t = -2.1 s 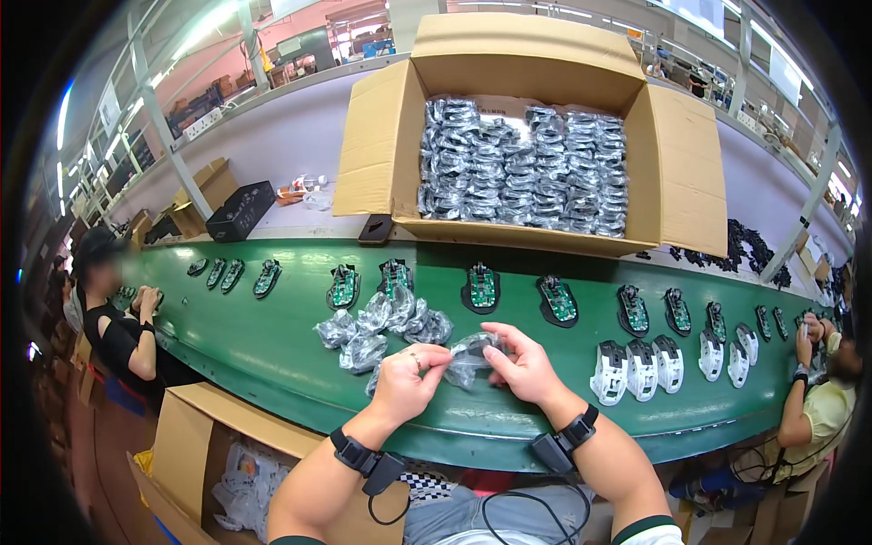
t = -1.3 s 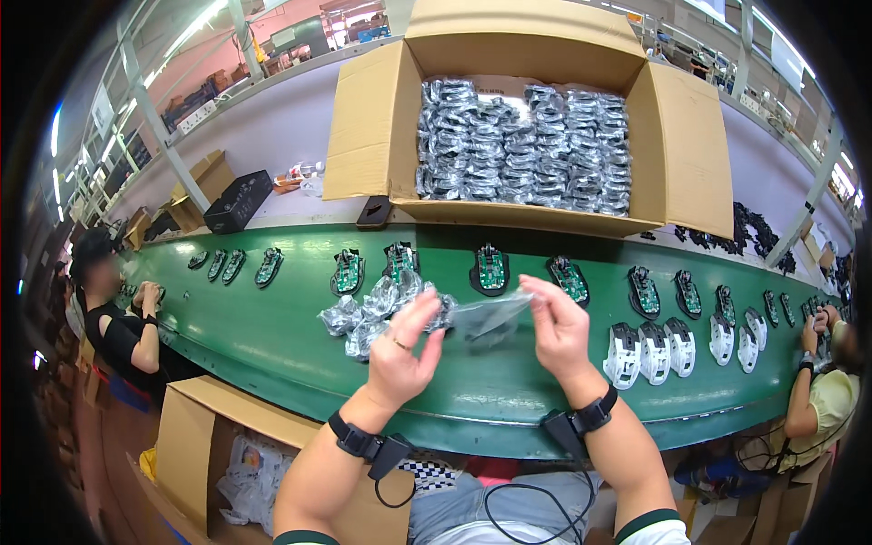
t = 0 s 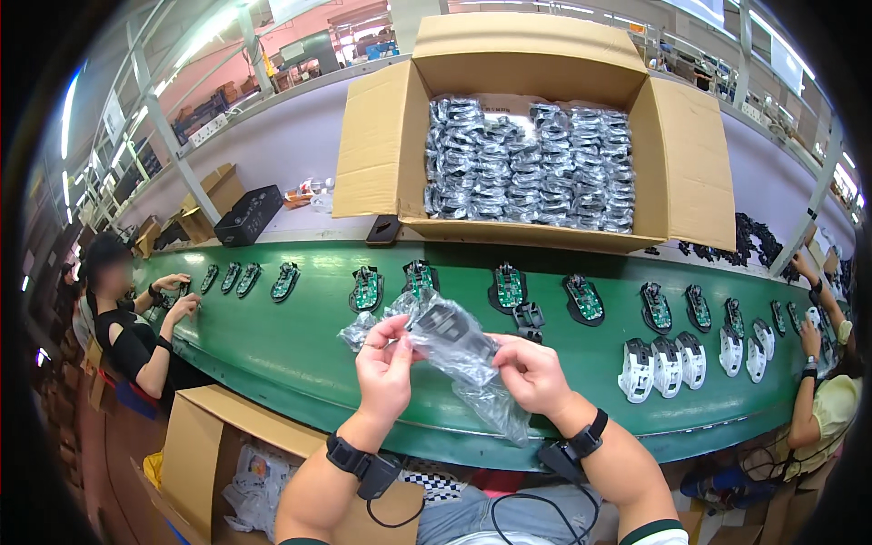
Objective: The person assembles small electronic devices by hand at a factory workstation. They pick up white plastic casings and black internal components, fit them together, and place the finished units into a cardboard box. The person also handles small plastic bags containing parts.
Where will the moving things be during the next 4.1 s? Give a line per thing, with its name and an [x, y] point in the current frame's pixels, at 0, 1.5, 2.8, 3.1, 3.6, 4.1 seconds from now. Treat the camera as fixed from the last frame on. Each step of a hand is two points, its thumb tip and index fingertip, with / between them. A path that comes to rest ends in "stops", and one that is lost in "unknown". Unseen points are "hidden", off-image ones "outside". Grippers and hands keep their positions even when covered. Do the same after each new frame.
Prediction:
black plastic part, initially bagged: [444, 328] [556, 356] stops
black plastic part, initially bagged: [412, 309] [412, 309] [467, 343] [477, 350] [449, 361] [459, 353]
bunch of empty clear plastic bags: [499, 406] [520, 327] [505, 396] [517, 390] [506, 397] [513, 388]
left hand: [407, 337]/[405, 318] [435, 353]/[423, 307] [431, 350]/[417, 311] [452, 373]/[451, 342] [431, 341]/[435, 340] [422, 336]/[424, 336]
right hand: [497, 363]/[493, 356] [543, 311]/[563, 279] [482, 357]/[482, 344] [494, 342]/[494, 339] [472, 369]/[483, 346] [489, 348]/[490, 332]

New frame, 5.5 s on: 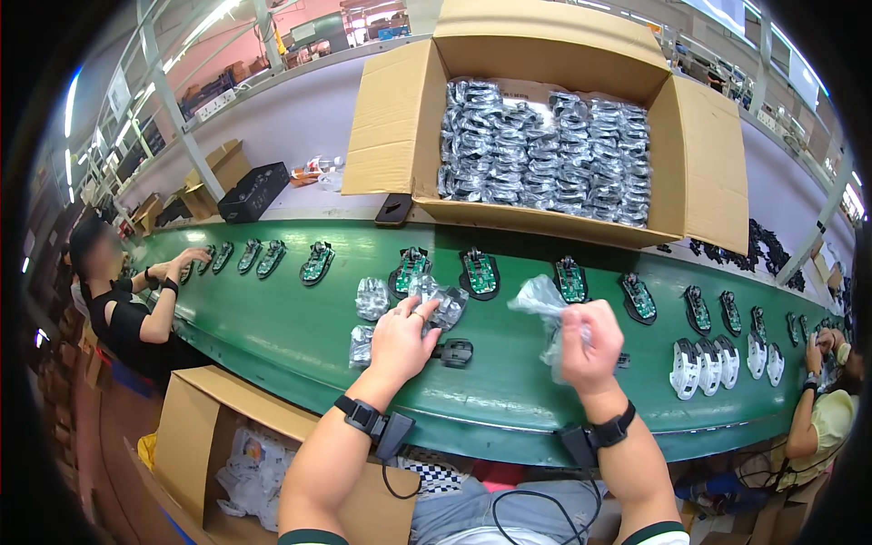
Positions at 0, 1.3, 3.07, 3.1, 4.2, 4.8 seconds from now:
black plastic part, initially bagged: [444, 308] [464, 342] [575, 325] stops
black plastic part, initially bagged: [422, 290] [422, 290] [437, 309] [434, 310] [508, 349] [489, 346]
bunch of empty clear plastic bags: [548, 320] [491, 390] [494, 402] [487, 410] [508, 397] [513, 386]
left hand: [434, 332]/[431, 302] [461, 351]/[464, 331] [442, 345]/[439, 309] [441, 347]/[438, 311] [474, 364]/[476, 343] [448, 330]/[455, 323]
right hand: [566, 312]/[567, 314] [482, 365]/[490, 334] [494, 384]/[493, 348] [473, 398]/[472, 358] [502, 348]/[505, 317] [518, 337]/[514, 317]

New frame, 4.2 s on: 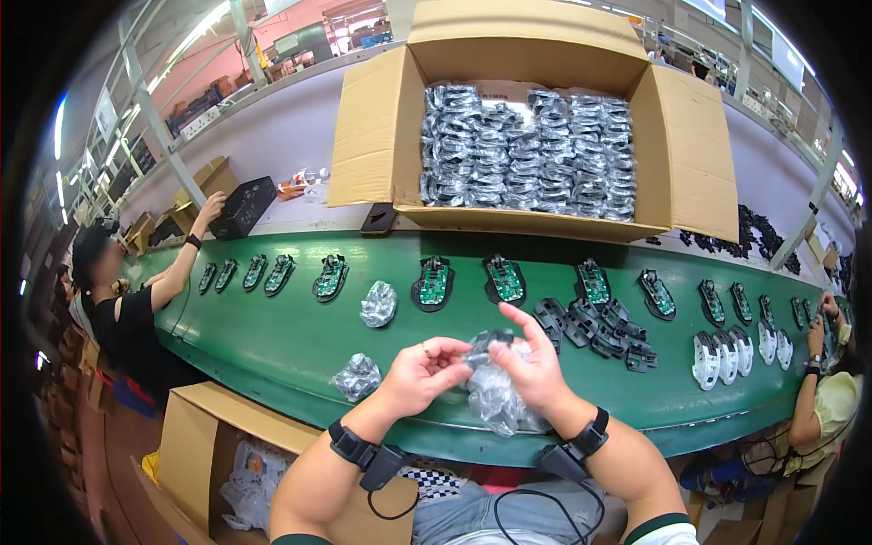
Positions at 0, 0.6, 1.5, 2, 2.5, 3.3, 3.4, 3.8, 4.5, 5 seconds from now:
black plastic part, initially bagged: [488, 350] [469, 347] [460, 325] [477, 341] [579, 328] stops
black plastic part, initially bagged: [429, 394] [429, 394] [429, 394] [429, 394] [451, 394] [464, 361] [467, 358] [481, 351] [474, 354] [549, 328]
bunch of empty clear plastic bags: [501, 402] [505, 390] [522, 382] [510, 381] [512, 359] [487, 406] [489, 405] [492, 403] [506, 384] [507, 357]
left hand: [464, 370]/[465, 348] [434, 337]/[440, 329] [420, 327]/[420, 320] [441, 343]/[443, 339] [457, 362]/[454, 344] [454, 379]/[463, 368] [452, 374]/[464, 363] [454, 376]/[465, 368] [433, 350]/[445, 342] [452, 349]/[455, 335]
right hand: [491, 352]/[494, 320] [507, 339]/[501, 319] [509, 345]/[520, 339] [505, 332]/[504, 314] [529, 331]/[551, 342] [476, 368]/[477, 360] [481, 362]/[482, 355] [485, 356]/[493, 318] [505, 341]/[498, 325] [529, 319]/[534, 319]

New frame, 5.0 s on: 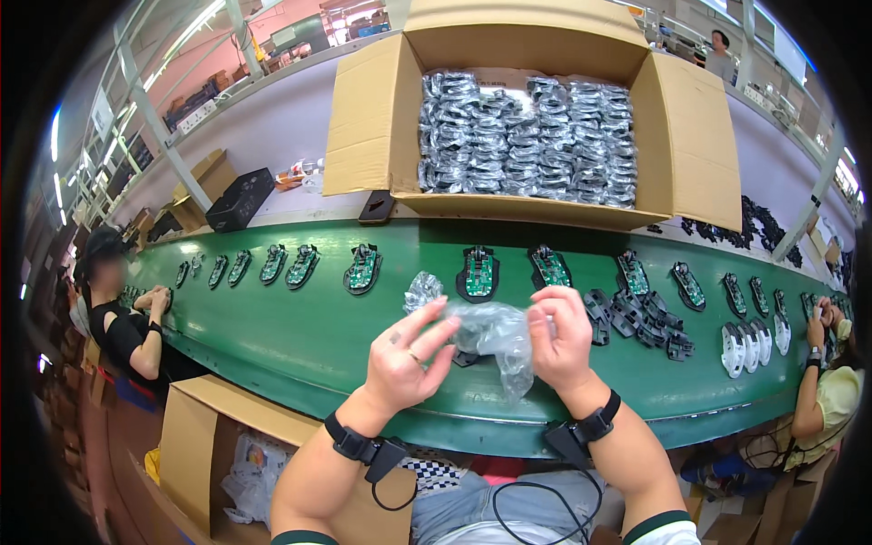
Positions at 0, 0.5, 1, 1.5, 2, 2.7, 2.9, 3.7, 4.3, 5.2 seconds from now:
black plastic part, initially bagged: [424, 293] [424, 293] [435, 312] [460, 334] [480, 336] [474, 346] [472, 339] [537, 314] stops
black plastic part, initially bagged: [359, 372] [359, 372] [359, 372] [359, 372] [359, 372] hidden hidden hidden [434, 357] [468, 344]
bunch of empty clear plastic bags: [507, 347] [493, 421] [490, 393] [509, 389] [526, 375] [514, 380] [519, 375] [506, 378] [520, 399] [516, 384]
left hand: [449, 340]/[451, 324] [441, 373]/[429, 335] [436, 345]/[435, 322] [434, 333]/[437, 319] [468, 362]/[465, 322] [456, 348]/[462, 337] [447, 340]/[449, 328] [468, 374]/[479, 366] [439, 369]/[431, 329] [440, 352]/[453, 328]
right hand: [529, 308]/[535, 308] [473, 403]/[451, 362] [459, 419]/[446, 393] [479, 357]/[489, 331] [506, 325]/[496, 313] [500, 330]/[499, 323] [506, 325]/[506, 316] [501, 349]/[507, 343] [493, 365]/[501, 335] [499, 338]/[501, 332]

